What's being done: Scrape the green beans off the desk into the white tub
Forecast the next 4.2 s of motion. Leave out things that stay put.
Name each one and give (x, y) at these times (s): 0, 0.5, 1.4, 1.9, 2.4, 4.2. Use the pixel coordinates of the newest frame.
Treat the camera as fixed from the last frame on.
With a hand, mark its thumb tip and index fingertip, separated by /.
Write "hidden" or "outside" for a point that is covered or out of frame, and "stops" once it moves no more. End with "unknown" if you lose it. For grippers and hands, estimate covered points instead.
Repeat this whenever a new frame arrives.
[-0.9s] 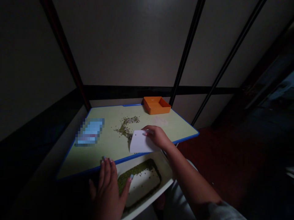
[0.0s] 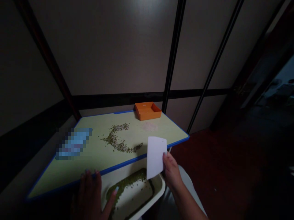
white plastic scraper: (156, 156) (167, 154) (159, 158) (163, 161) (173, 142) (149, 140)
white plastic tub: (131, 191) (131, 191) (141, 188) (142, 188) (143, 182) (143, 182)
left hand: (109, 189)/(98, 172) (123, 184)/(112, 167) (123, 179)/(114, 163) (132, 183)/(124, 166) (126, 185)/(116, 170) unknown
right hand: (164, 151)/(159, 150) (174, 150)/(168, 151) (167, 155)/(165, 161) (172, 162)/(171, 170) (180, 138)/(179, 142) (158, 142)/(153, 144)

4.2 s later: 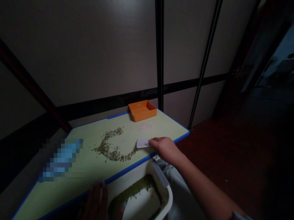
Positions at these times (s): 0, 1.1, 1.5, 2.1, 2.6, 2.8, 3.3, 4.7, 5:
white plastic scraper: (145, 144) (143, 132) (142, 136) (147, 135) (154, 134) (153, 135) (152, 137) (154, 139) (155, 139)
right hand: (154, 145)/(149, 147) (149, 131)/(148, 133) (146, 134)/(149, 137) (156, 133)/(153, 138) (153, 128)/(152, 127) (152, 129)/(151, 128) (151, 131)/(150, 130) (152, 131)/(153, 132) (154, 131)/(155, 131)

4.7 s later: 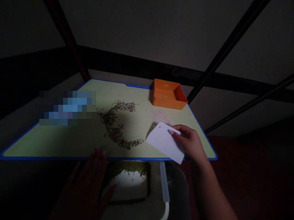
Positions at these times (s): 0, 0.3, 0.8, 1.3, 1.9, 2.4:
white plastic scraper: (166, 141) (168, 142) (170, 140) (166, 141) (162, 149) (166, 153)
right hand: (169, 131)/(169, 131) (172, 132)/(172, 131) (177, 131)/(177, 130) (171, 130)/(169, 130) (166, 136)/(164, 137) (173, 142)/(171, 142)

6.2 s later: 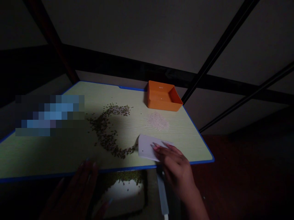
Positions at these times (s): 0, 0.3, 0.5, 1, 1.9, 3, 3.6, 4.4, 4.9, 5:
white plastic scraper: (154, 148) (154, 138) (152, 149) (154, 165) (165, 159) (158, 166) (153, 164) (161, 173) (155, 175) (156, 174)
right hand: (163, 159)/(154, 156) (165, 149)/(156, 147) (164, 158)/(155, 157) (167, 175)/(156, 175) (174, 150)/(172, 146) (165, 153)/(163, 150) (162, 151)/(158, 148) (182, 188)/(170, 180) (172, 188)/(160, 184) (172, 188)/(162, 184)

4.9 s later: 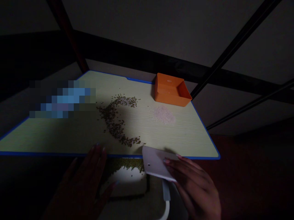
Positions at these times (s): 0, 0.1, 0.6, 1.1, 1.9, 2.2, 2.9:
white plastic scraper: (161, 163) (161, 163) (161, 157) (161, 161) (171, 155) (168, 153) (166, 159)
right hand: (176, 177)/(165, 171) (177, 177)/(167, 172) (176, 170)/(168, 164) (177, 173)/(169, 170) (181, 146)/(179, 141) (177, 145)/(175, 140) (177, 150)/(173, 143)

